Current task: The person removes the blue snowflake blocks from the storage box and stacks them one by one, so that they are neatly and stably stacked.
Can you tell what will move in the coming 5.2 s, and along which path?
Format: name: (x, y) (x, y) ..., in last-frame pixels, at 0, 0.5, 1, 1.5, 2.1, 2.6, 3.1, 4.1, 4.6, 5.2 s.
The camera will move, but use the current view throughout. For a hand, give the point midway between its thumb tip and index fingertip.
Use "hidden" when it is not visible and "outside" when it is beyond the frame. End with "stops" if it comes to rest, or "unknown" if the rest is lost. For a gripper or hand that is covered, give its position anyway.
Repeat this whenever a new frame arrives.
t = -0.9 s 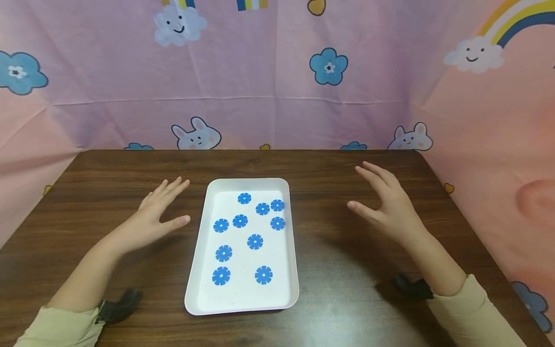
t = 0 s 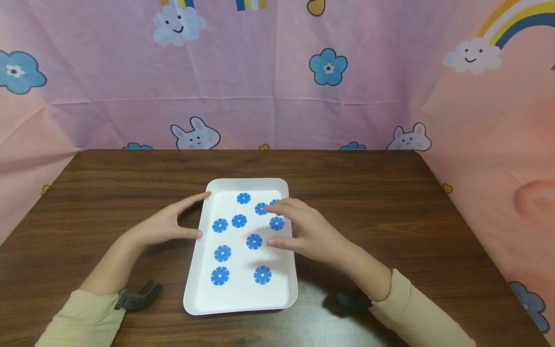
blue snowflake block: (220, 276) (220, 276) (220, 276) (220, 276) (220, 277) (221, 274) (231, 266) (282, 244) (305, 238) (317, 234)
right hand: (256, 227) (225, 249) (211, 265) (208, 274) (209, 277) (210, 274) (220, 266) (273, 246) (295, 240) (308, 237)

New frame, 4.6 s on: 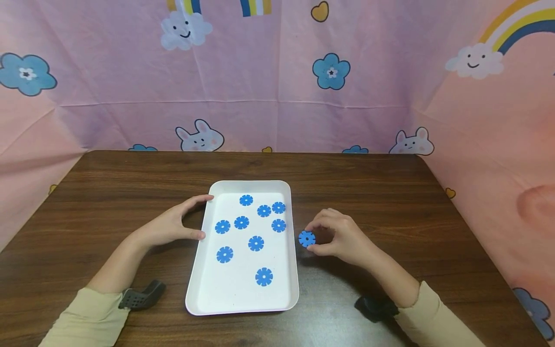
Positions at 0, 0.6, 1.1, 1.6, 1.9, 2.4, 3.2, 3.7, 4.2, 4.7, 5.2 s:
blue snowflake block: (307, 239) (319, 236) stops
right hand: (297, 241) (310, 238) (310, 241) (310, 241) (307, 236) (281, 242) (251, 271) (251, 279) stops

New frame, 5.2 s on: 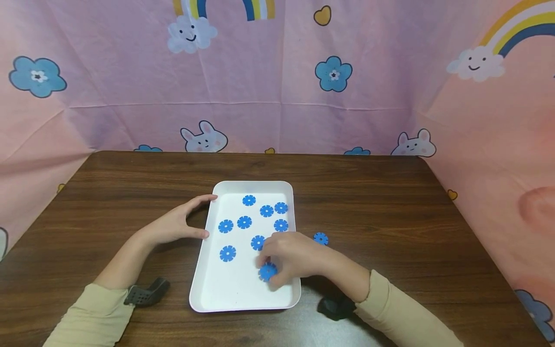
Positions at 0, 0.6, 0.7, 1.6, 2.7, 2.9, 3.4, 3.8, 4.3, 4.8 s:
blue snowflake block: (268, 273) (274, 256) (276, 253) (314, 241) (322, 240) stops
right hand: (253, 276) (260, 260) (264, 257) (302, 243) (311, 240) stops

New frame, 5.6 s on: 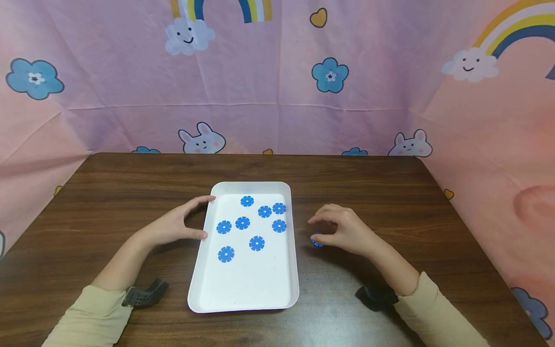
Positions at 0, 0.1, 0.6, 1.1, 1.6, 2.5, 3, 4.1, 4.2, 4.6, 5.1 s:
blue snowflake block: (257, 244) (257, 244) (257, 244) (257, 244) (257, 244) (258, 245) (259, 245) (271, 233) (275, 231) (294, 230) (313, 233)
right hand: (301, 232) (297, 231) (272, 235) (253, 239) (244, 243) (245, 247) (245, 248) (259, 235) (264, 234) (283, 232) (302, 234)

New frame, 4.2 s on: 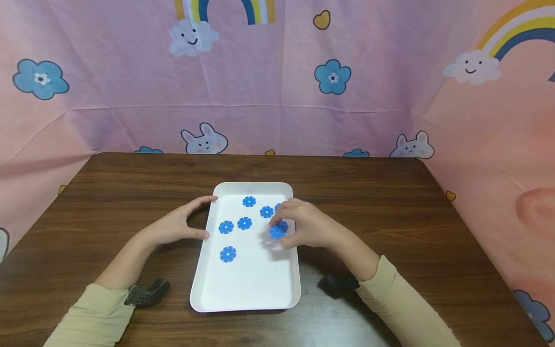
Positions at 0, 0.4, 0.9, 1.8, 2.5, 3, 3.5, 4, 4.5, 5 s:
blue snowflake block: (277, 231) (296, 230) (315, 233) (321, 240) stops
right hand: (266, 234) (285, 232) (304, 235) (310, 242) (308, 241) (308, 241) (308, 241) (309, 240) (305, 228) (281, 222)

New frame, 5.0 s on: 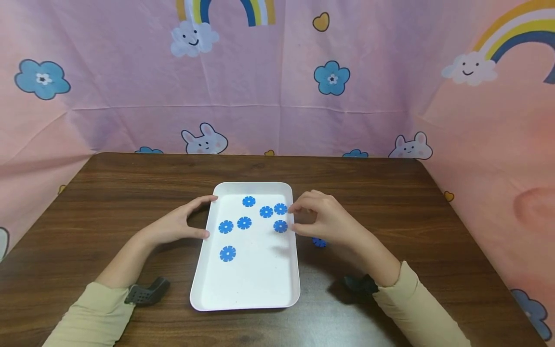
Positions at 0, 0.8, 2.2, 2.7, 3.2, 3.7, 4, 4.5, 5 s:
blue snowflake block: (228, 254) (228, 254) (228, 254) (228, 257) (227, 257) (227, 249) (233, 241) (260, 234) (290, 232)
right hand: (281, 222) (233, 231) (216, 258) (216, 259) (214, 261) (214, 251) (220, 244) (247, 235) (278, 233)

